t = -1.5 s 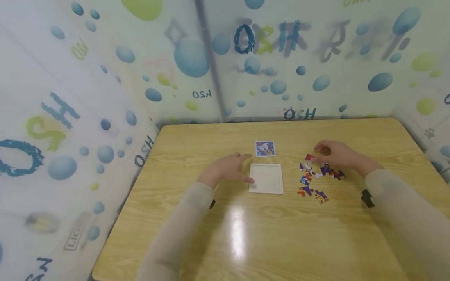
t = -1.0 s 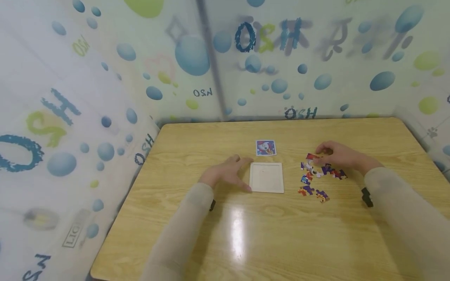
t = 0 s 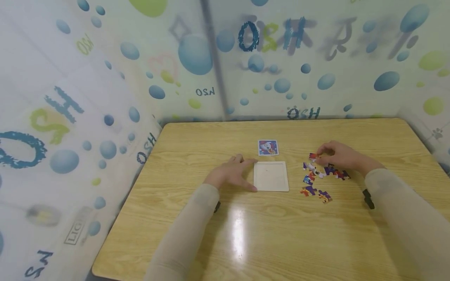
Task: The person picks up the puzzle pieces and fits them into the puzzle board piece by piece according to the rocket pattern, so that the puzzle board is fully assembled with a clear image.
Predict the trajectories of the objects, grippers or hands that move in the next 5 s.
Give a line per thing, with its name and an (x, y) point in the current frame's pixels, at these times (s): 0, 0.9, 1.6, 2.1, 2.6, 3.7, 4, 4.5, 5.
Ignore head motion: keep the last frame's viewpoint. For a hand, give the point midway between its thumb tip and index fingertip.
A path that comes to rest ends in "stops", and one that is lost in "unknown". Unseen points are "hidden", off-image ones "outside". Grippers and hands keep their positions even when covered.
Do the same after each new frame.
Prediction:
red corner puzzle piece: (314, 156) (272, 157) (261, 167) stops
right hand: (312, 158) (272, 159) (261, 169) (260, 169) (259, 169) (314, 146) (319, 154) (327, 160) (325, 157)

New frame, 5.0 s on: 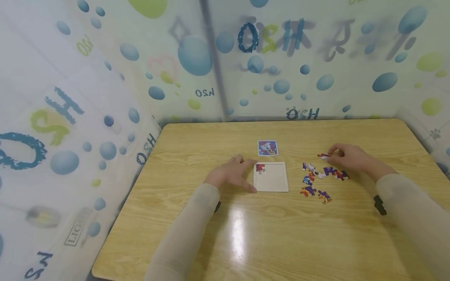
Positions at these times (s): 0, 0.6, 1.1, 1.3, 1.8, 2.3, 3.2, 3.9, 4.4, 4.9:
red, white and purple edge puzzle piece: (324, 157) (325, 157) (325, 158) (325, 158) (325, 157) (325, 158) (325, 157) (325, 157) (325, 155) (286, 153)
right hand: (324, 157) (324, 160) (324, 161) (324, 161) (324, 161) (324, 160) (324, 160) (324, 160) (325, 157) (285, 156)

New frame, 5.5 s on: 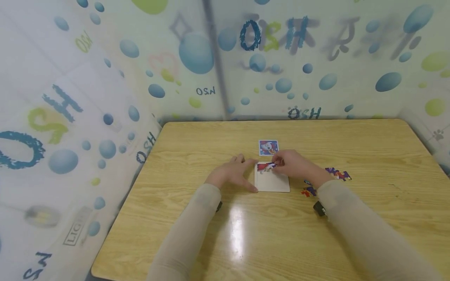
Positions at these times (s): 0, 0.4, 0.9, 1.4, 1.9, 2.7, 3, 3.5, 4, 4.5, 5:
right hand: (268, 167) (268, 168) (268, 170) (267, 169) (283, 154) (334, 168) (341, 177) (343, 177) (341, 175) (329, 173) (331, 169)

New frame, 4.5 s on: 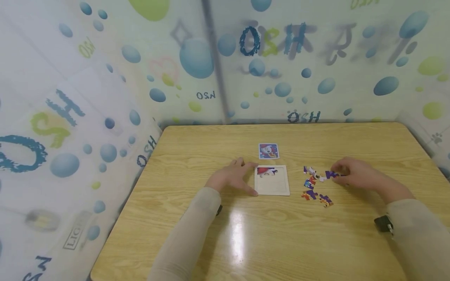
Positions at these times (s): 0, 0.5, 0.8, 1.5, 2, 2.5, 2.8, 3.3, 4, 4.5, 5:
purple corner puzzle piece: (331, 174) (333, 171) (331, 170) (329, 165) (303, 154) (283, 160) (279, 167) (279, 170) stops
right hand: (329, 175) (330, 172) (328, 172) (326, 168) (300, 158) (280, 162) (277, 168) (277, 173) (276, 171) (275, 171) (277, 166)

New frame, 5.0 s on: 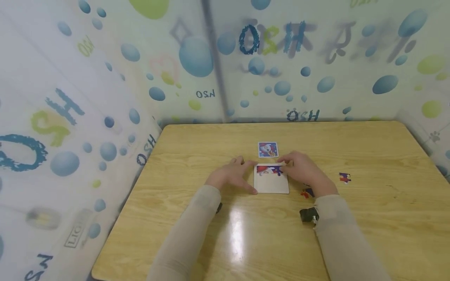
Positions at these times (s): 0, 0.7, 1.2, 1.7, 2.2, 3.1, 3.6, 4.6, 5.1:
white and purple puzzle piece: (305, 167) (305, 167) (305, 167) (305, 167) (300, 166) (300, 166) (301, 167) (289, 161) (272, 166)
right hand: (276, 165) (307, 154) (306, 160) (304, 165) (299, 166) (299, 167) (299, 167) (286, 163) (270, 167)

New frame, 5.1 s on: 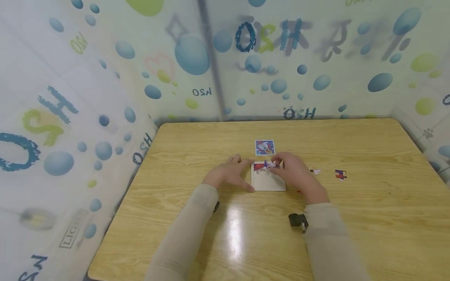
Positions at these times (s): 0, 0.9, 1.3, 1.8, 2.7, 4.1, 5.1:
white and purple puzzle piece: (269, 164) (259, 173) stops
right hand: (267, 165) (256, 174) (256, 175) (256, 174) (254, 174) (269, 161) (318, 160)

